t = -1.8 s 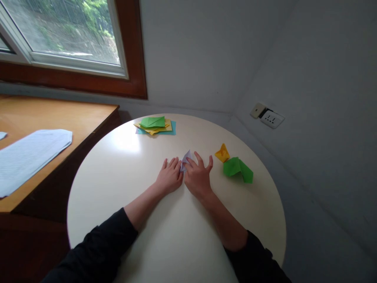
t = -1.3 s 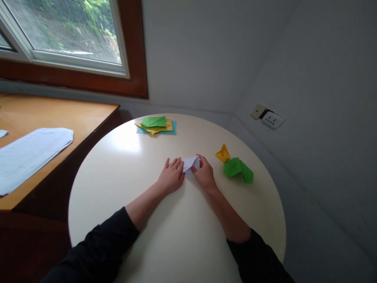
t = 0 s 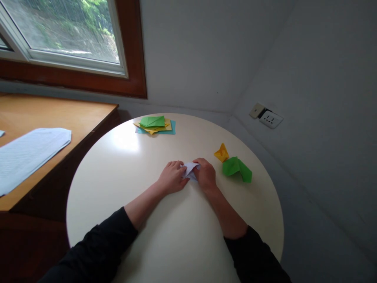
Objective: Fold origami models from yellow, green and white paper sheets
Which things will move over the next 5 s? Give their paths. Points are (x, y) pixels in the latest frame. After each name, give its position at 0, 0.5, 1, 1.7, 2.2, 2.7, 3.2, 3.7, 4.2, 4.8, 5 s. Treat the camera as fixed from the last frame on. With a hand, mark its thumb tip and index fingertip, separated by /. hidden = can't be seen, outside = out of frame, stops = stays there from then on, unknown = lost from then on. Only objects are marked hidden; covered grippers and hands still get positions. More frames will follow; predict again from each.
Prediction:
white origami paper: (190, 170) (191, 171) (189, 169) (186, 170) (183, 170) (179, 171) (179, 173) (185, 172) stops
left hand: (187, 179)/(188, 171) (188, 178)/(187, 172) (189, 175)/(187, 172) (180, 168)/(184, 170) (177, 168)/(182, 164) (170, 174)/(178, 169) (173, 179)/(179, 168) (184, 187)/(183, 171) (184, 185)/(182, 171) (181, 182)/(183, 170) (182, 182)/(186, 170)
right hand: (196, 166)/(192, 164) (196, 165)/(193, 165) (196, 165)/(193, 150) (191, 168)/(190, 150) (190, 168)/(184, 155) (188, 172)/(180, 166) (183, 178)/(178, 168) (186, 178)/(184, 168) (181, 179)/(186, 167) stops

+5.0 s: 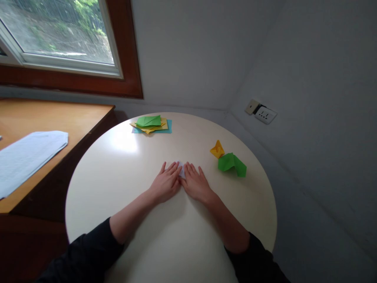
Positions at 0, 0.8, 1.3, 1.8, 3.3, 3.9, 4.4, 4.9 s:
left hand: (179, 179)/(182, 168) (177, 178)/(179, 168) (174, 174)/(176, 166) (179, 176)/(185, 168) (174, 173)/(177, 173) (170, 171)/(172, 170) (169, 170)/(172, 168) (170, 174)/(177, 171)
right hand: (180, 177)/(183, 165) (182, 176)/(181, 166) (182, 176)/(181, 166) (182, 175)/(180, 167) (181, 174)/(180, 170) (185, 169)/(182, 170) (186, 168)/(183, 165) (186, 172)/(180, 169)

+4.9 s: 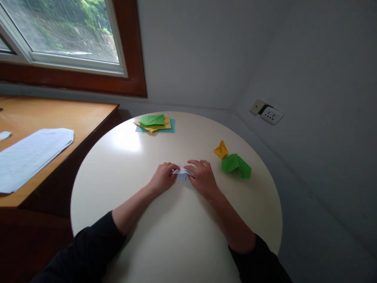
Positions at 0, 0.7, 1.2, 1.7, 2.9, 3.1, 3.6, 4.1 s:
left hand: (173, 174)/(180, 171) (180, 175)/(180, 173) (178, 171)/(179, 172) (178, 170)/(179, 170) (180, 166)/(179, 166) (179, 164)/(180, 164) (178, 162)/(178, 163) (175, 159)/(176, 160)

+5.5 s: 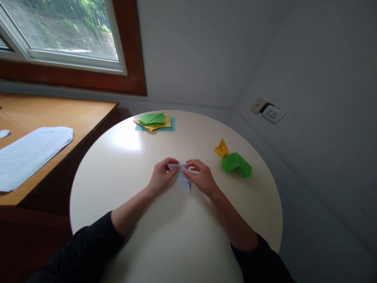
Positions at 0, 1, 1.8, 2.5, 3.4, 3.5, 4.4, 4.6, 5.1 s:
white origami paper: (183, 174) (181, 164) (180, 169) (178, 168) (181, 184) (183, 186) (181, 187) (179, 182) (176, 177)
left hand: (179, 167)/(178, 165) (174, 171)/(178, 153) (178, 173)/(179, 164) (178, 171)/(179, 166) (185, 173)/(183, 177) (185, 173)/(181, 179) (185, 177)/(185, 172) (182, 173)/(181, 172) (176, 173)/(175, 172)
right hand: (184, 170)/(186, 168) (194, 169)/(183, 165) (186, 173)/(182, 170) (186, 171)/(185, 169) (192, 165)/(192, 159) (193, 164)/(192, 160) (192, 162)/(193, 159) (189, 164)/(190, 156) (180, 175)/(178, 172)

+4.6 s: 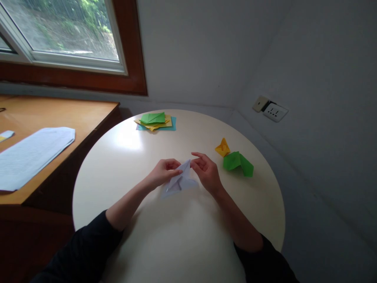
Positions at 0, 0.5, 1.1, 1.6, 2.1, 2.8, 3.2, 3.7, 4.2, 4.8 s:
white origami paper: (180, 181) (177, 177) (175, 172) (176, 170) (179, 168) (182, 167) stops
left hand: (183, 172)/(182, 171) (177, 173)/(176, 171) (173, 171)/(175, 167) (176, 175)/(179, 167) (180, 173)/(176, 173) (176, 167)/(172, 171) (174, 163)/(174, 168) (175, 163)/(174, 166) (175, 162)/(172, 167) (175, 161)/(170, 165)
right hand: (190, 163)/(191, 155) (181, 174)/(179, 172) (180, 178)/(175, 177) (182, 175)/(177, 174) (183, 173)/(178, 173) (187, 170)/(184, 168) (190, 165)/(186, 161) (192, 169)/(186, 164) (190, 164)/(187, 165) (192, 162)/(194, 167)

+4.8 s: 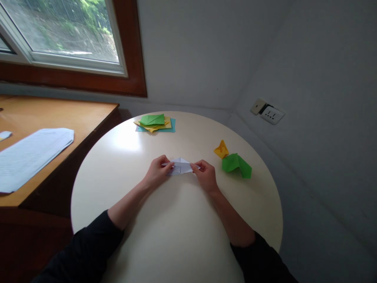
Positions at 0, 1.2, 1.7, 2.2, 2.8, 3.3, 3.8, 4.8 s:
white origami paper: (181, 166) (181, 171) (181, 174) (181, 176) (188, 194) (187, 192) (187, 190) (183, 181)
left hand: (174, 162)/(170, 167) (175, 172)/(178, 173) (175, 174)/(177, 176) (176, 175)/(176, 178) (175, 177)/(175, 180) (175, 176)/(177, 175) (177, 170)/(178, 170) (176, 169)/(175, 169)
right hand: (191, 164)/(193, 168) (185, 170)/(182, 172) (184, 173)/(182, 174) (183, 175)/(183, 177) (183, 181)/(182, 184) (182, 181)/(183, 185) (182, 177)/(184, 182) (184, 171)/(181, 170)

